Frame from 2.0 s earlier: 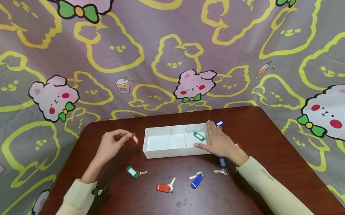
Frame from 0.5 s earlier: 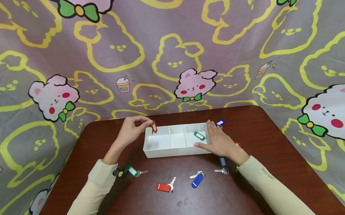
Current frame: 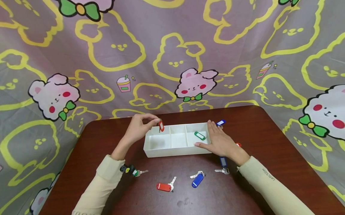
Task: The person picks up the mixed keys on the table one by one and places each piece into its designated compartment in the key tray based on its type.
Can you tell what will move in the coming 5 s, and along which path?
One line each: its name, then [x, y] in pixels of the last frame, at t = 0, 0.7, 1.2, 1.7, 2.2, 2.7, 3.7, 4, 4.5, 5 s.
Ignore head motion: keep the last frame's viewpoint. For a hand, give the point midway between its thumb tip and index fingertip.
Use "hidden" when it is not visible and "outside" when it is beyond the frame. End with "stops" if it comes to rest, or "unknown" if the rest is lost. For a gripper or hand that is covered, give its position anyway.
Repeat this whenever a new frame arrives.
key with red tag: [161, 126] [172, 126] [176, 126] [180, 125] [180, 127] [182, 130] [184, 136] [183, 137] [181, 136] [180, 137]
left hand: [160, 121] [171, 121] [176, 120] [179, 119] [180, 121] [182, 124] [183, 129] [182, 131] stops

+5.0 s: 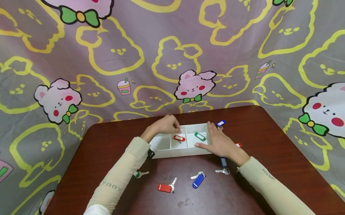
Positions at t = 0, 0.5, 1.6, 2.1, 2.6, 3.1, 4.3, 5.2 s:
left hand: [179, 133] [176, 136] [172, 142] [168, 145] [164, 147] [158, 153] [145, 162] [139, 171]

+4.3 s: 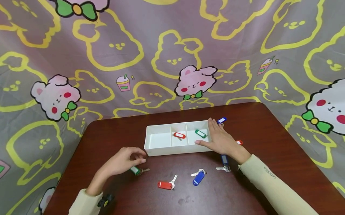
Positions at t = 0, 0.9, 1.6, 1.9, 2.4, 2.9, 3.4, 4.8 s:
left hand: [145, 160] [139, 169] [139, 168] [139, 168] [139, 169] [138, 170] stops

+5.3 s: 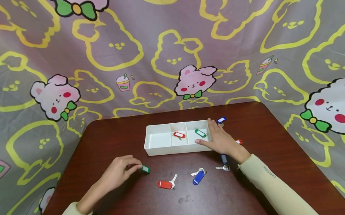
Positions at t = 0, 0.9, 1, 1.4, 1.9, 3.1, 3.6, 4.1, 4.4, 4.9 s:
key with green tag: [146, 170] [151, 162] [151, 161] [155, 158] [161, 152] [171, 139] [178, 131] [183, 128] [188, 125] [194, 123]
left hand: [141, 168] [148, 159] [149, 158] [153, 154] [159, 148] [170, 132] [177, 125] [184, 122] [189, 119] [195, 116]

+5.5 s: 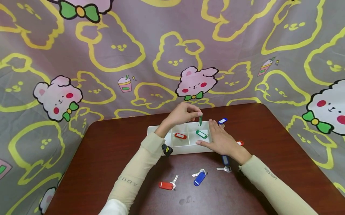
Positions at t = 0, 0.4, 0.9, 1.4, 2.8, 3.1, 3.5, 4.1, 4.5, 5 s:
key with green tag: [201, 121] [206, 124] [206, 123] [206, 127] [197, 134] stops
left hand: [202, 115] [207, 117] [208, 117] [206, 121] [204, 125] [204, 127] [202, 130] [198, 141] [197, 149] [189, 156]

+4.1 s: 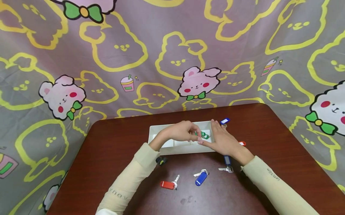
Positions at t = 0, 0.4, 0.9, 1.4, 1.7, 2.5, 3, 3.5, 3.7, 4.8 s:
left hand: [200, 140] [199, 149] [191, 156] [184, 165] [182, 170] [178, 182] [174, 183] [176, 183] stops

